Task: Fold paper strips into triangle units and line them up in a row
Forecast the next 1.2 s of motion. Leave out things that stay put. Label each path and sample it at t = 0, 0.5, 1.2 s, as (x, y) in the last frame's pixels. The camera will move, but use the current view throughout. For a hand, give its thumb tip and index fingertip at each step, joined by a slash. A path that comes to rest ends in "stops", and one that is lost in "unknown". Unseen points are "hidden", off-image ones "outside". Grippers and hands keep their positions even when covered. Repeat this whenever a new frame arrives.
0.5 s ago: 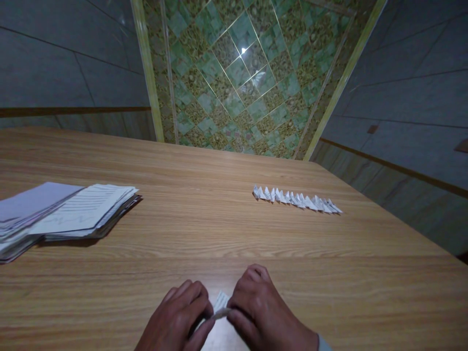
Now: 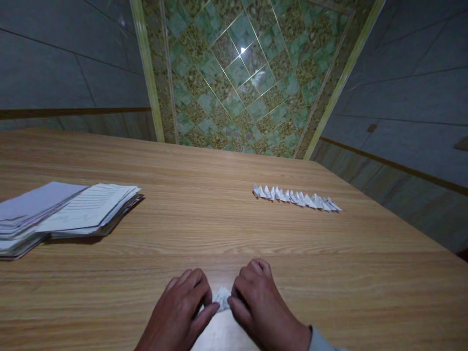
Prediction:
left hand: (212, 302)/(208, 311) (224, 306)/(219, 316) (219, 302)/(221, 315)
right hand: (232, 298)/(235, 302) (235, 296)/(234, 297) (225, 305)/(229, 308)

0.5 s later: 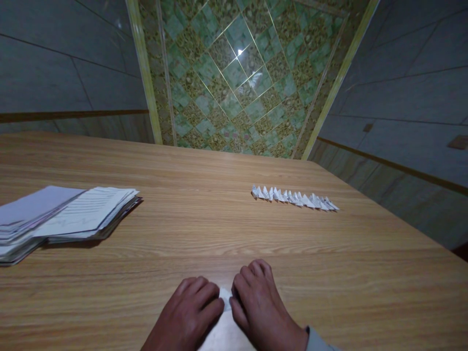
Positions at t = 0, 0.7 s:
right hand: (234, 296)/(234, 298) (224, 306)/(229, 309)

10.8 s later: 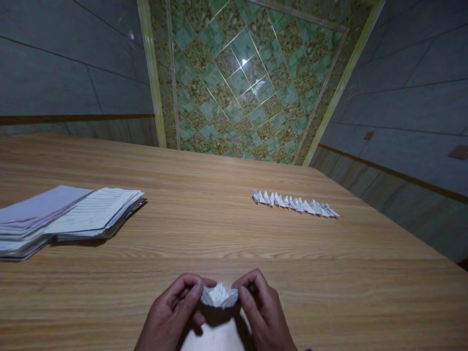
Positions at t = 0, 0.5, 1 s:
right hand: (241, 286)/(235, 297) (232, 315)/(225, 319) (232, 307)/(234, 311)

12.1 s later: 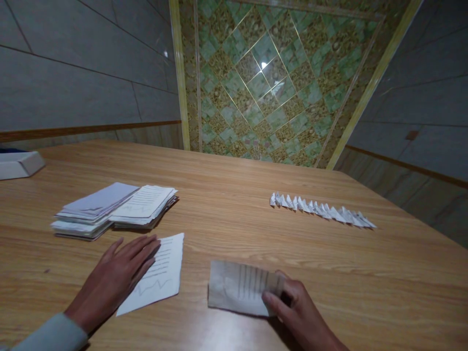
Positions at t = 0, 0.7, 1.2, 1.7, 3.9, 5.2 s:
white paper slip with printed text: (245, 289) (244, 305) (251, 312) (256, 311) (259, 310) (262, 308)
right hand: (264, 293)/(263, 307) (266, 333)/(256, 329) (262, 350)/(251, 340) (267, 322)/(273, 339) (280, 334)/(272, 329) (270, 323)/(273, 337)

